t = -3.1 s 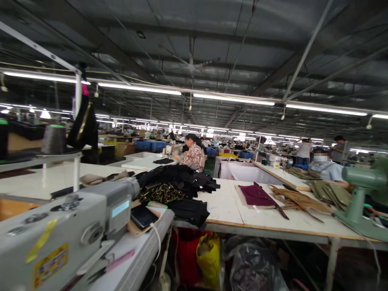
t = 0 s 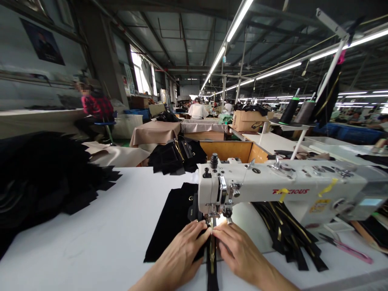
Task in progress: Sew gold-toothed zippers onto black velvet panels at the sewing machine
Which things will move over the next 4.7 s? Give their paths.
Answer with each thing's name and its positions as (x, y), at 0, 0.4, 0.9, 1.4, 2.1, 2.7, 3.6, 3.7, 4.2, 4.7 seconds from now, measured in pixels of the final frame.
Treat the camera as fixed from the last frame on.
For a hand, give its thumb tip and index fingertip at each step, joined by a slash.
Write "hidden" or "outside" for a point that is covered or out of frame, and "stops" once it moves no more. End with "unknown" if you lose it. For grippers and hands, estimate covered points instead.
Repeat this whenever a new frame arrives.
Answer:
black velvet panel with leather tab and gold ring: (178, 222) (178, 221) (177, 222) (180, 215) (180, 209) (180, 208) (180, 207) (180, 206) (176, 211) (167, 236)
gold-toothed black zipper: (212, 246) (212, 245) (212, 244) (213, 233) (212, 227) (211, 225) (213, 223) (213, 222) (209, 227) (206, 228)
left hand: (195, 254)/(214, 232) (193, 252)/(209, 243) (196, 254)/(211, 249) (196, 245)/(212, 236) (198, 240)/(212, 235) (197, 240)/(211, 228) (199, 237)/(212, 224) (198, 234)/(208, 221) (197, 238)/(204, 224) (196, 229)/(206, 219)
right hand: (223, 243)/(209, 238) (224, 259)/(208, 261) (224, 257)/(208, 261) (225, 248)/(207, 244) (223, 249)/(209, 240) (223, 248)/(210, 232) (224, 246)/(210, 230) (222, 247)/(210, 230) (218, 251)/(207, 234) (218, 251)/(209, 239)

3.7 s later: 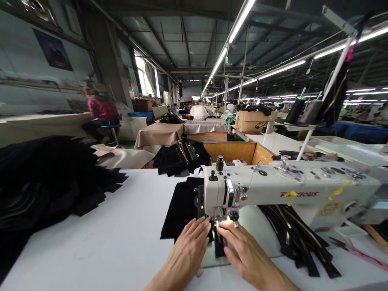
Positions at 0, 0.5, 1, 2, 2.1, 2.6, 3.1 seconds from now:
black velvet panel with leather tab and gold ring: (186, 209) (182, 214) (174, 238) (172, 264) (172, 266) (168, 271) (167, 274)
gold-toothed black zipper: (219, 225) (215, 230) (213, 232) (218, 250) (217, 251) (212, 250) (218, 253)
left hand: (204, 237)/(214, 224) (204, 241)/(210, 227) (202, 232)/(212, 222) (197, 241)/(209, 235) (196, 242)/(209, 236) (196, 246)/(210, 240) (194, 246)/(206, 237)
right hand: (229, 250)/(216, 233) (225, 255)/(213, 237) (225, 255)/(215, 242) (237, 248)/(235, 252) (234, 251)/(235, 255) (236, 272)/(230, 268) (243, 255)/(243, 257)

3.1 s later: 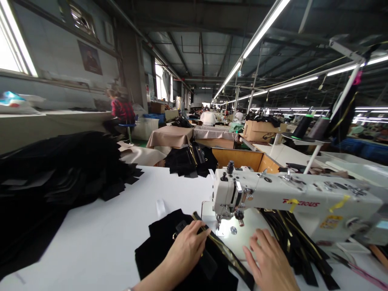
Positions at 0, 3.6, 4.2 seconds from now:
black velvet panel with leather tab and gold ring: (178, 257) hidden (258, 247)
plain black velvet panel: hidden (86, 197) (141, 254)
left hand: (201, 238)/(212, 232) (112, 193)/(111, 206) (171, 258)/(181, 240)

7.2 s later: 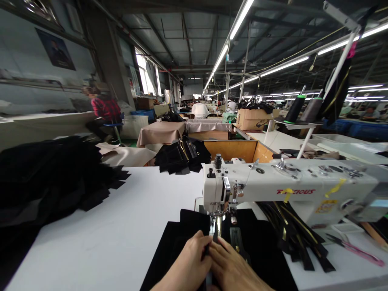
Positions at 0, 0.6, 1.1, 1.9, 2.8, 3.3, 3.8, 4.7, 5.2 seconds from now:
gold-toothed black zipper: (217, 241) (220, 254) (220, 257) (220, 255) (219, 252) (219, 248) (219, 248) (220, 254) (220, 255)
plain black velvet panel: (179, 255) (183, 254) (182, 256) (184, 252) (182, 249) (183, 246) (182, 247) (181, 248) (182, 250)
left hand: (201, 261)/(216, 252) (209, 258)/(221, 247) (208, 262)/(223, 241) (206, 260)/(222, 239) (207, 250)/(220, 233) (206, 251)/(220, 233) (206, 252)/(221, 235) (207, 245)/(219, 230) (207, 242)/(219, 228)
right hand: (209, 282)/(200, 259) (228, 272)/(215, 246) (229, 280)/(216, 249) (226, 278)/(217, 253) (228, 266)/(215, 241) (228, 265)/(215, 242) (227, 266)/(214, 243) (226, 259)/(214, 237) (227, 257)/(215, 235)

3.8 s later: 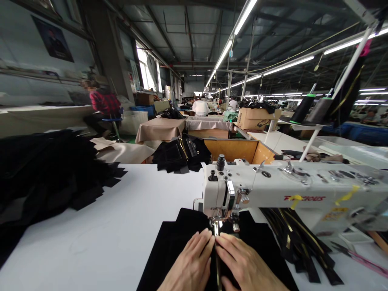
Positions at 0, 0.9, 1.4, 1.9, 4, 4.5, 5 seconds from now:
black velvet panel with leather tab and gold ring: (255, 251) (256, 251) (255, 258) (263, 287) (265, 287) (261, 274) (256, 256)
gold-toothed black zipper: (218, 255) (219, 261) (219, 264) (220, 280) (221, 276) (220, 269) (219, 254)
plain black velvet panel: (179, 253) (177, 255) (178, 257) (177, 280) (180, 275) (180, 269) (181, 252)
left hand: (204, 259)/(221, 241) (205, 252)/(219, 235) (206, 248)/(219, 233) outside outside outside outside/(225, 283)
right hand: (226, 275)/(213, 249) (226, 268)/(213, 243) (227, 265)/(214, 241) outside outside (233, 279)/(216, 269) (224, 258)/(213, 248)

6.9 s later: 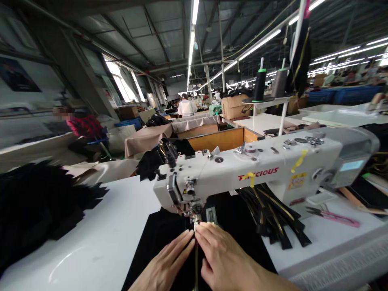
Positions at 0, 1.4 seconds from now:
black velvet panel with leather tab and gold ring: (233, 238) (230, 230)
gold-toothed black zipper: (196, 247) (195, 238)
right hand: (201, 261)/(192, 232) (204, 246)/(193, 233)

